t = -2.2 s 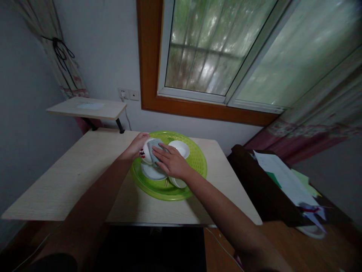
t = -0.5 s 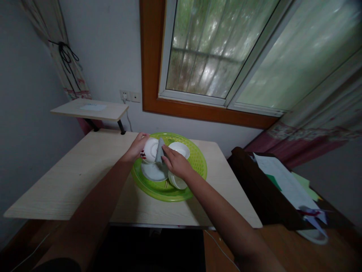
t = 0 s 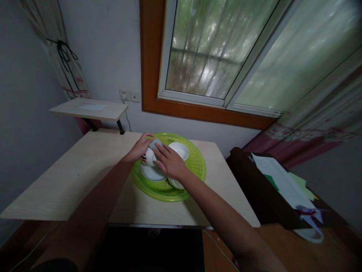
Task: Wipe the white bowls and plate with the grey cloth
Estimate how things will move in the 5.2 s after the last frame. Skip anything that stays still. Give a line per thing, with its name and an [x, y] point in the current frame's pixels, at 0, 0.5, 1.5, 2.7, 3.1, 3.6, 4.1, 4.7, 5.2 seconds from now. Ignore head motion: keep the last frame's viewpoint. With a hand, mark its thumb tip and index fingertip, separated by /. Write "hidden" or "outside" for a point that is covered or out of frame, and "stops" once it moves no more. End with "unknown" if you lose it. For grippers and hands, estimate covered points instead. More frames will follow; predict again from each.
white bowl with red pattern: [150, 153] [152, 153] [153, 150] [156, 152] [163, 148] [165, 145] [161, 146] [162, 143] [161, 143]
grey cloth: [156, 145] [158, 148] [160, 147] [170, 150] [176, 148] [178, 145] [169, 136] [174, 142] [172, 137]
left hand: [153, 139]/[153, 137] [153, 139]/[154, 137] [150, 137]/[152, 137] [152, 139]/[153, 139] [159, 144]/[160, 139] [164, 154]/[161, 138] [161, 155]/[159, 144] [160, 153]/[157, 141] [161, 153]/[157, 141]
right hand: [156, 163]/[153, 149] [158, 162]/[156, 148] [161, 160]/[158, 145] [161, 159]/[165, 144] [165, 154]/[171, 140] [169, 152]/[174, 136] [164, 156]/[161, 142] [173, 148]/[172, 136] [169, 151]/[168, 137]

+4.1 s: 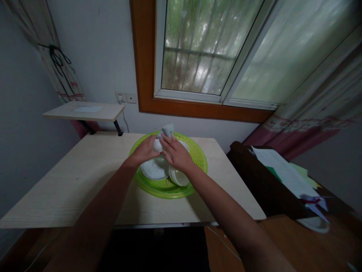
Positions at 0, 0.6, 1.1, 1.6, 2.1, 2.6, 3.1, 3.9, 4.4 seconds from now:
grey cloth: [168, 132] [174, 138] [171, 133] [173, 135] [173, 136] [170, 147] [168, 150] [172, 144] [170, 138]
left hand: [161, 153]/[159, 142] [160, 151]/[156, 139] [161, 151]/[156, 139] [161, 151]/[155, 139] [161, 149]/[154, 138] [161, 149]/[153, 137] [161, 147]/[153, 136] [161, 148]/[153, 137] [162, 149]/[154, 139]
right hand: [164, 153]/[160, 139] [173, 144]/[171, 133] [168, 147]/[166, 134] [172, 145]/[169, 134] [172, 144]/[169, 135] [175, 142]/[171, 135] [176, 149]/[172, 140] [170, 155]/[171, 139] [167, 160]/[165, 143]

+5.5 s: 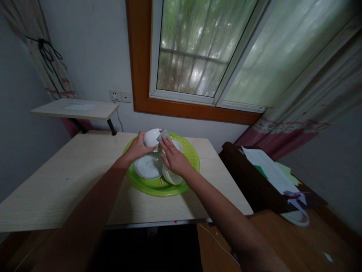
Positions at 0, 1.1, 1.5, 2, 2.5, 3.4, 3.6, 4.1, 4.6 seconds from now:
grey cloth: [163, 137] [164, 141] [161, 150] [167, 149] [173, 146] [170, 139] [167, 138] [166, 135] [161, 134]
right hand: [162, 157]/[160, 140] [162, 158]/[162, 140] [163, 157]/[164, 140] [164, 154]/[170, 146] [165, 151]/[173, 145] [167, 144]/[168, 136] [166, 143]/[165, 136] [163, 140]/[163, 132] [161, 142]/[158, 132]

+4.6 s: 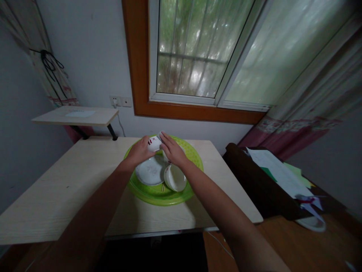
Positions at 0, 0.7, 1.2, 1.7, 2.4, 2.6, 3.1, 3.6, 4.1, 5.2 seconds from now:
white bowl with red pattern: [156, 144] [156, 142] [155, 144] [156, 140] [155, 143] [157, 141] [154, 143] [155, 141] [150, 138] [153, 141]
grey cloth: [162, 138] [167, 145] [161, 138] [161, 137] [160, 137] [169, 145] [161, 137] [166, 143] [161, 138] [166, 145]
left hand: [154, 152]/[151, 142] [154, 151]/[151, 143] [155, 151]/[151, 143] [156, 150]/[149, 140] [156, 151]/[151, 142] [156, 151]/[151, 140] [156, 152]/[152, 143] [156, 149]/[149, 139] [154, 145]/[145, 137] [155, 148]/[147, 139]
right hand: [162, 146]/[159, 136] [168, 140]/[164, 136] [162, 145]/[157, 137] unknown

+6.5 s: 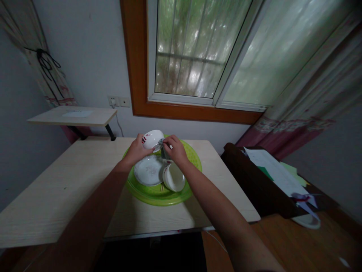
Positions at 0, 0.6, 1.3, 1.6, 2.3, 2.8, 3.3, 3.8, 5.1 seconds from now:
grey cloth: [163, 147] [162, 148] [163, 149] [162, 149] [162, 149] [167, 149] [156, 141] [168, 146] [166, 145]
right hand: [164, 144]/[161, 143] [161, 145]/[158, 144] [163, 145]/[161, 143] [160, 146]/[157, 145] [161, 146]/[159, 144] [167, 141]/[165, 140] [157, 148]/[153, 144] [167, 140]/[163, 137] [165, 141]/[161, 136]

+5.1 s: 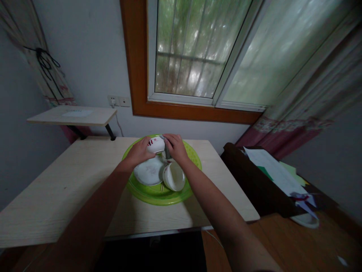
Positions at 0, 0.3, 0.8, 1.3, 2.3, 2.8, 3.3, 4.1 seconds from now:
white bowl with red pattern: [156, 145] [157, 143] [153, 144] [154, 138] [156, 142] [154, 143] [156, 141] [151, 137]
grey cloth: [166, 145] [169, 149] [158, 136] [167, 140] [165, 139] [158, 138] [169, 143] [161, 138]
left hand: [155, 153]/[153, 142] [155, 153]/[152, 142] [155, 151]/[150, 141] [154, 147]/[145, 137] [156, 150]/[150, 140] [154, 152]/[150, 142] [156, 151]/[149, 140] [153, 145]/[143, 138]
right hand: [165, 141]/[161, 136] [169, 139]/[166, 136] [157, 150]/[150, 141] [161, 145]/[165, 131] [160, 149]/[162, 132] [154, 153]/[148, 142] [170, 138]/[166, 132] [160, 146]/[159, 132]

